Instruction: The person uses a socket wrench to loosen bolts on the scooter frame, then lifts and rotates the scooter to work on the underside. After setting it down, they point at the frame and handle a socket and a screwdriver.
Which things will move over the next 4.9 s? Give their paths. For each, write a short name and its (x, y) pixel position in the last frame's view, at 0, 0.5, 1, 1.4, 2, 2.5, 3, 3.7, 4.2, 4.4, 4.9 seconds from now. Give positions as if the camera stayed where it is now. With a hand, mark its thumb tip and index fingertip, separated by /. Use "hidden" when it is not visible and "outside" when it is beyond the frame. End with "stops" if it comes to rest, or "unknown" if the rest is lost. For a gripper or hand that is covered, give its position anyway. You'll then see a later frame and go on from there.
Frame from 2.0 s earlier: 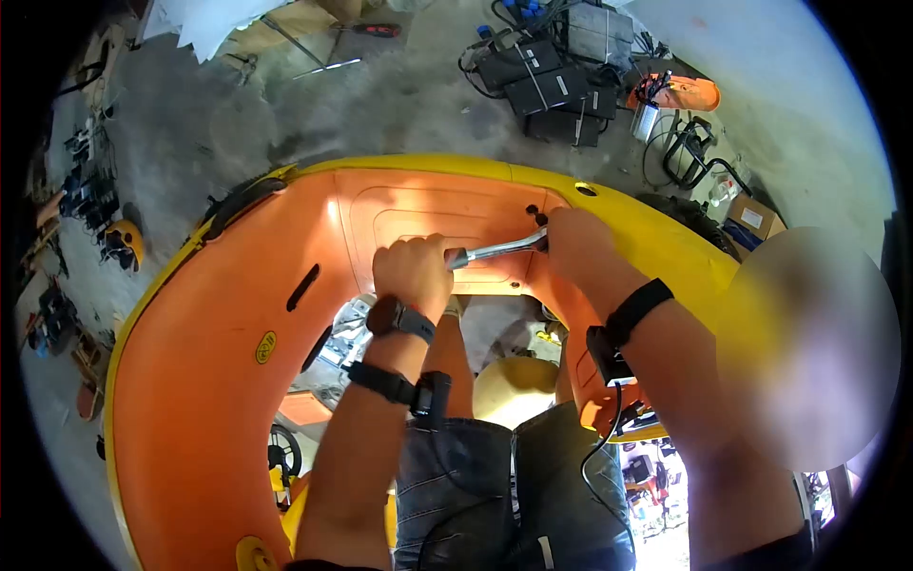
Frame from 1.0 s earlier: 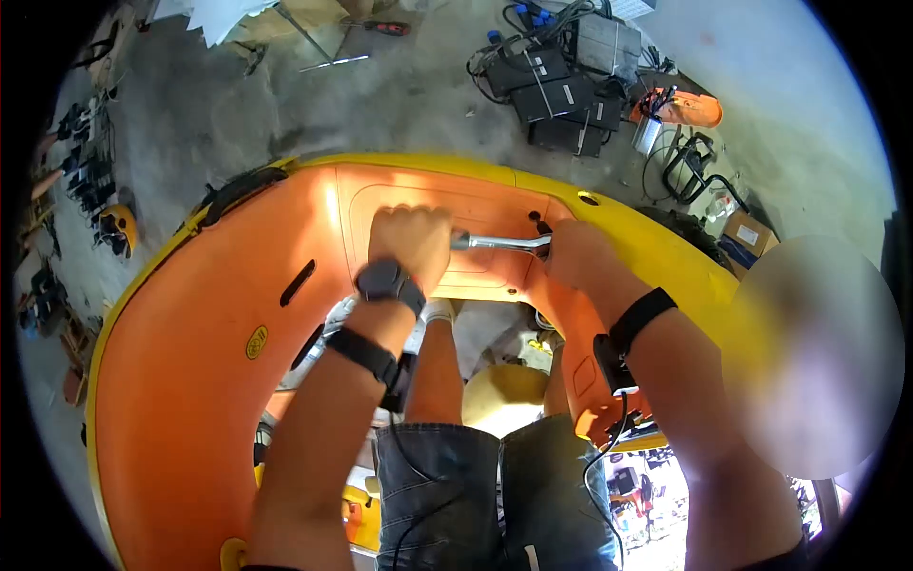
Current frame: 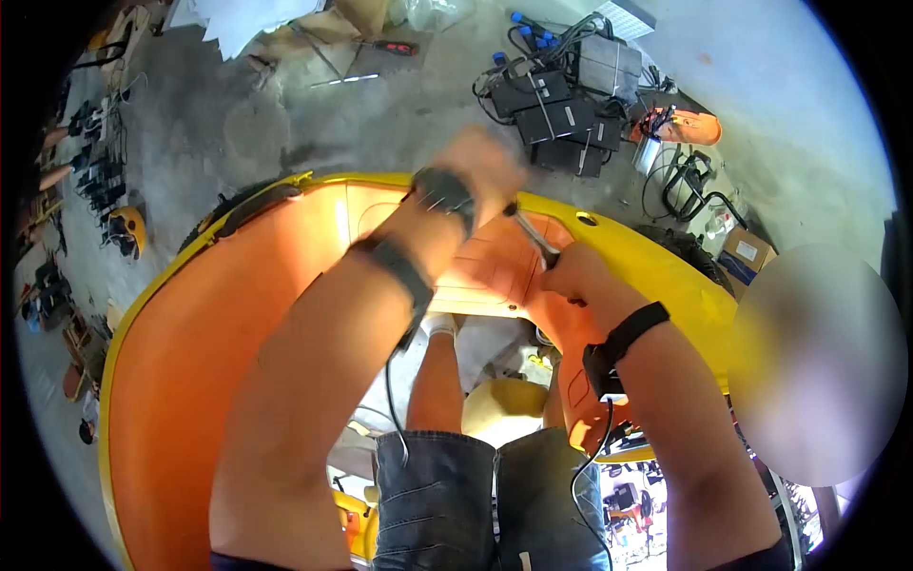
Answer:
chrome ratchet socket wrench: (519, 218) (522, 316) (519, 211) (534, 320) (526, 210) (527, 316) (513, 217) (474, 281) (475, 292) (509, 313) (530, 218)
left hand: (496, 189)/(486, 185) (517, 338)/(501, 341) (505, 173)/(496, 166) (531, 339)/(520, 348) (517, 169)/(508, 160) (517, 334)/(508, 342) (488, 182)/(479, 177) (449, 278)/(437, 284) (450, 296)/(439, 296) (495, 331)/(485, 333) (523, 170)/(516, 167)
right hand: (541, 280)/(560, 282) (555, 257)/(559, 247) (527, 278)/(540, 279) (556, 254)/(558, 244) (521, 284)/(545, 284) (553, 265)/(557, 255) (531, 288)/(547, 282) (553, 268)/(557, 253) (532, 284)/(548, 266) (543, 273)/(558, 253) (524, 275)/(533, 282)

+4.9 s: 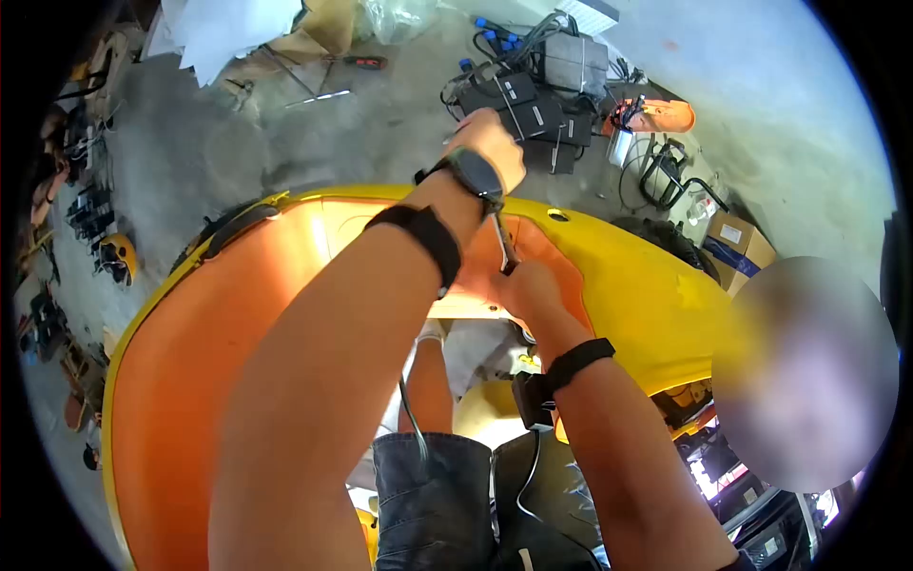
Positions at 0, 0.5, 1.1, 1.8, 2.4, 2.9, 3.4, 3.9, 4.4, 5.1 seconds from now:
chrome ratchet socket wrench: (498, 220) (447, 285) (456, 303) (439, 237) (497, 217) (468, 306) (519, 215) (461, 305) (464, 215) (530, 217)
left hand: (486, 174)/(478, 171) (426, 281)/(412, 284) (447, 322)/(440, 323) (428, 227)/(416, 222) (504, 168)/(501, 163) (452, 314)/(436, 321) (506, 169)/(495, 164) (446, 311)/(431, 316) (449, 200)/(435, 193) (527, 168)/(520, 163)
right hand: (498, 275)/(508, 282) (515, 267)/(523, 257) (497, 261)/(511, 245) (512, 252)/(518, 251) (478, 269)/(486, 276) (524, 260)/(536, 250) (502, 281)/(506, 285) (510, 277)/(520, 260) (501, 262)/(507, 260) (500, 268)/(497, 271)

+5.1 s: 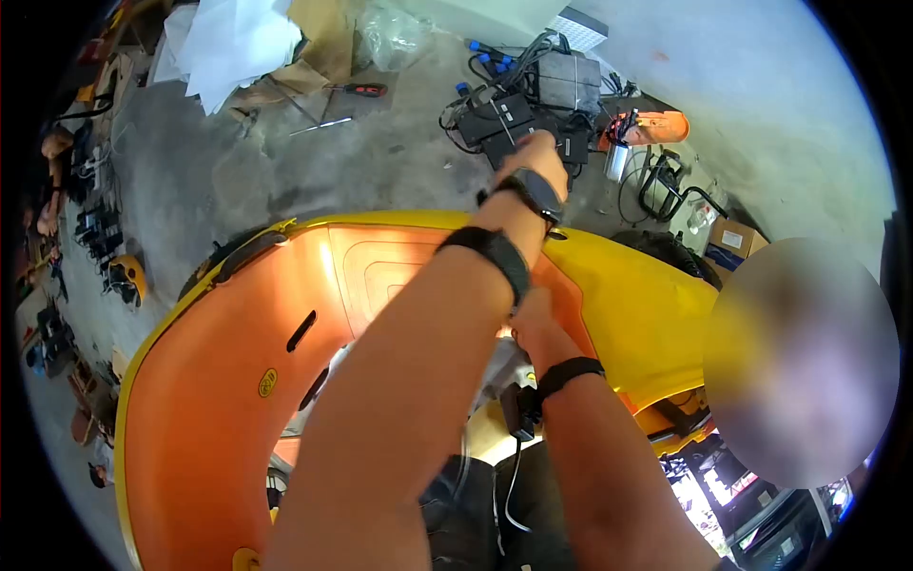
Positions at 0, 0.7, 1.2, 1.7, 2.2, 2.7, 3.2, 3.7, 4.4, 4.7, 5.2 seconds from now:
chrome ratchet socket wrench: (528, 237) (458, 249) (469, 325) (538, 239) (468, 314) (448, 258) (465, 250) (465, 323) (435, 285) (466, 321) (439, 268)
left hand: (522, 189)/(515, 186) (445, 226)/(437, 223) (448, 344)/(440, 340) (484, 231)/(480, 216) (441, 321)/(435, 319) (419, 233)/(420, 233) (440, 232)/(430, 231) (449, 338)/(438, 337) (405, 274)/(398, 273) (444, 337)/(433, 336) (421, 258)/(407, 263)
right hand: (501, 288)/(499, 291) (506, 290)/(514, 287) (500, 291)/(503, 277) (495, 281)/(501, 271) (504, 279)/(511, 272) (507, 282)/(520, 274) (495, 300)/(515, 299) (511, 272)/(514, 264) (497, 281)/(509, 278) (511, 288)/(519, 278) (505, 279)/(516, 276)

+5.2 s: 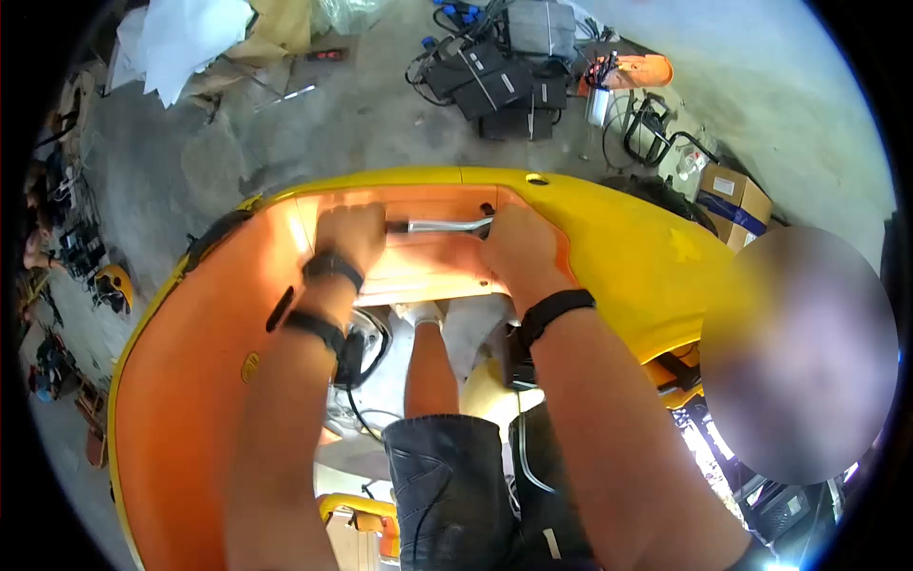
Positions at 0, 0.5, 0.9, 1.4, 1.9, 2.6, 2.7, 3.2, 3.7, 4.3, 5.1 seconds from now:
chrome ratchet socket wrench: (414, 226) (424, 214) (417, 251) (429, 201) (449, 283) (437, 207) (420, 257) (431, 210) (435, 271) (481, 185) (417, 249)
left hand: (392, 217)/(379, 223) (405, 196)/(389, 200) (385, 251)/(374, 245) (415, 188)/(398, 182) (441, 301)/(432, 304) (418, 181)/(415, 185) (391, 256)/(383, 258) (406, 191)/(396, 192) (415, 284)/(406, 285) (466, 140)/(457, 142) (387, 246)/(374, 248)
right hand: (485, 231)/(497, 227) (490, 246)/(497, 239) (487, 214)/(494, 216) (474, 241)/(491, 224) (486, 218)/(488, 213) (474, 238)/(491, 234) (481, 240)/(495, 226) (476, 232)/(490, 225) (487, 225)/(492, 218) (476, 244)/(480, 252) (748, 261)/(749, 249)

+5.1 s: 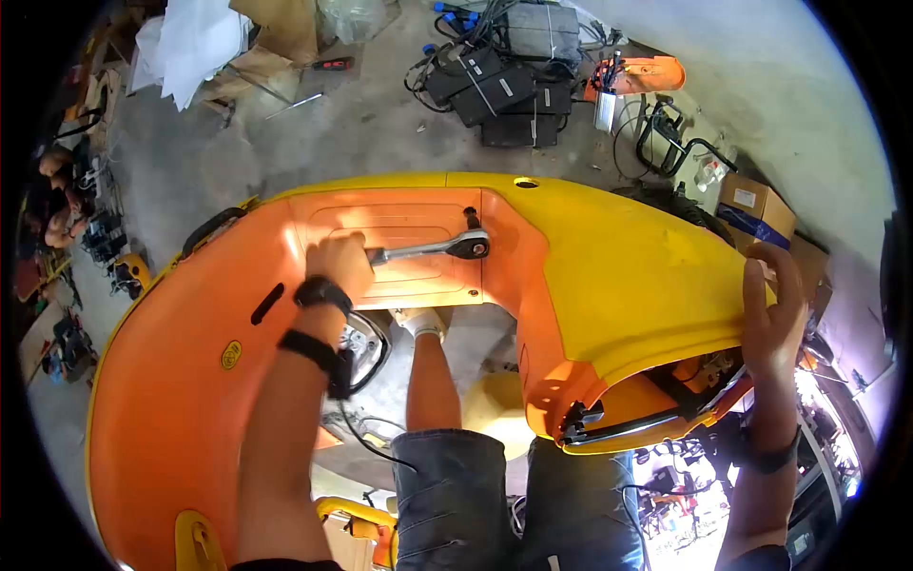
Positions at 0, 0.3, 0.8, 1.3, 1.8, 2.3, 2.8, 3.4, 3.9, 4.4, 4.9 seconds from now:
chrome ratchet socket wrench: (399, 253) (463, 285) (389, 224) (391, 247) (397, 249) (422, 281) (474, 297) (474, 297) (445, 294) (406, 254) (448, 167)
left hand: (369, 248)/(357, 250) (466, 309)/(457, 314) (362, 202)/(351, 200) (366, 233)/(347, 227) (366, 239)/(354, 244) (401, 301)/(390, 301) (471, 317)/(465, 327) (468, 321)/(463, 330) (426, 305)/(420, 313) (377, 256)/(370, 264) (415, 125)/(414, 123)
right hand: (756, 263)/(759, 249) (742, 264)/(742, 256) (724, 280)/(722, 270) (724, 275)/(723, 267) (725, 275)/(722, 263) (712, 273)/(705, 258) (479, 257)/(511, 219) (496, 253)/(497, 231) (489, 261)/(502, 239) (471, 238)/(482, 218) (469, 236)/(479, 244)

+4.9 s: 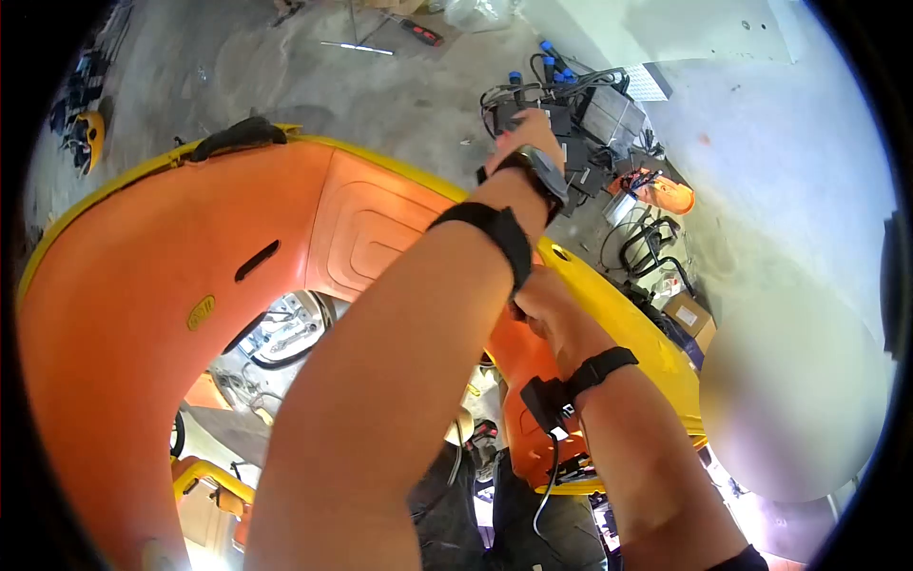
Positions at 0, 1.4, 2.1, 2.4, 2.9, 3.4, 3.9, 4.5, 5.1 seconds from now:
chrome ratchet socket wrench: (522, 214) (455, 326) (436, 273) (436, 280) (474, 223) (446, 252) (436, 267) (515, 219) (445, 311)
left hand: (519, 162)/(512, 156) (437, 336)/(424, 333) (417, 279)/(400, 262) (413, 265)/(394, 266) (467, 183)/(458, 176) (430, 231)/(425, 225) (406, 253)/(401, 250) (546, 176)/(538, 170) (422, 313)/(404, 313)
right hand: (504, 280)/(510, 292) (509, 276)/(514, 267) (505, 278)/(508, 270) (503, 286)/(509, 276) (508, 279)/(510, 274) (497, 285)/(506, 272) (500, 284)/(510, 271) (486, 277)/(494, 270) (511, 284)/(515, 278)

